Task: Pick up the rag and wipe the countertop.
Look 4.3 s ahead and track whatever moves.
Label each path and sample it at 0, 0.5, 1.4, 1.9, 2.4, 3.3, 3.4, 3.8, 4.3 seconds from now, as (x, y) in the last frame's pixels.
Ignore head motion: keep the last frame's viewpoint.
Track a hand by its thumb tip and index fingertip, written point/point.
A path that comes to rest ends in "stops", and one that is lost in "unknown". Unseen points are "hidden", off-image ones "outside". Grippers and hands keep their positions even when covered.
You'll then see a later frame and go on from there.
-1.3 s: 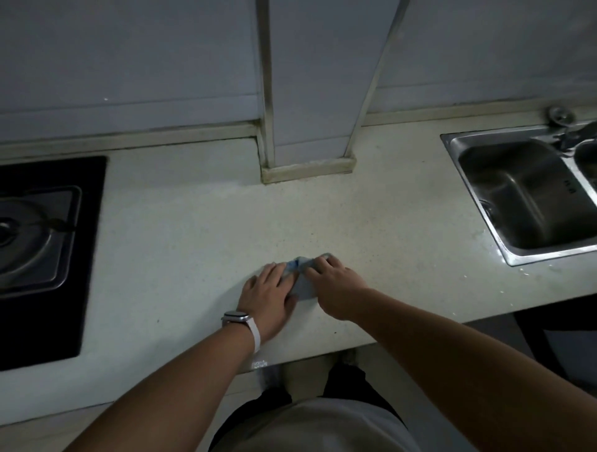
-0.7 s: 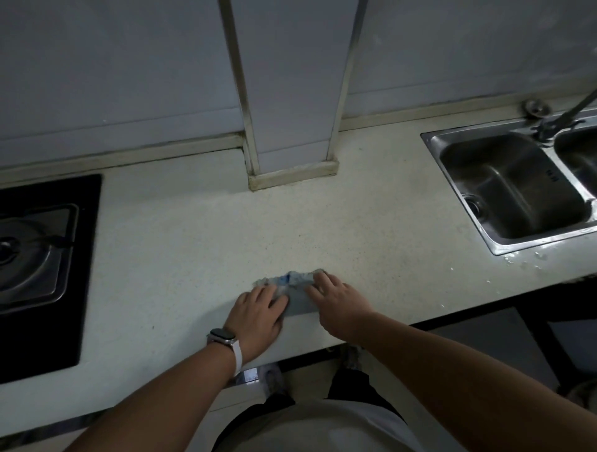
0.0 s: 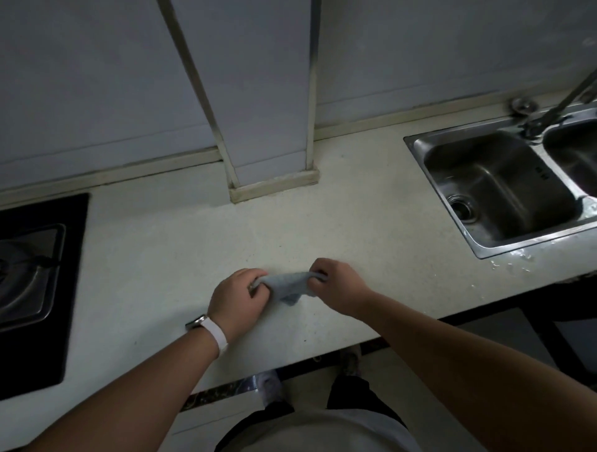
blue-gray rag: (289, 285) (335, 290) (328, 259) (311, 216) (280, 218) (247, 302) (242, 309) (237, 315) (223, 298)
left hand: (262, 284)/(266, 276) (310, 275)/(316, 276) (323, 273)/(317, 261) (303, 224)/(302, 211) (273, 227)/(274, 210) (234, 321)/(240, 307) (229, 329)/(237, 313) (218, 306)/(211, 291) (210, 281)/(204, 281)
right hand: (313, 279)/(311, 283) (359, 267)/(357, 262) (333, 283)/(330, 249) (315, 233)/(308, 204) (284, 230)/(278, 206) (250, 328)/(243, 291) (243, 332)/(239, 301) (249, 307)/(263, 282) (239, 267)/(234, 265)

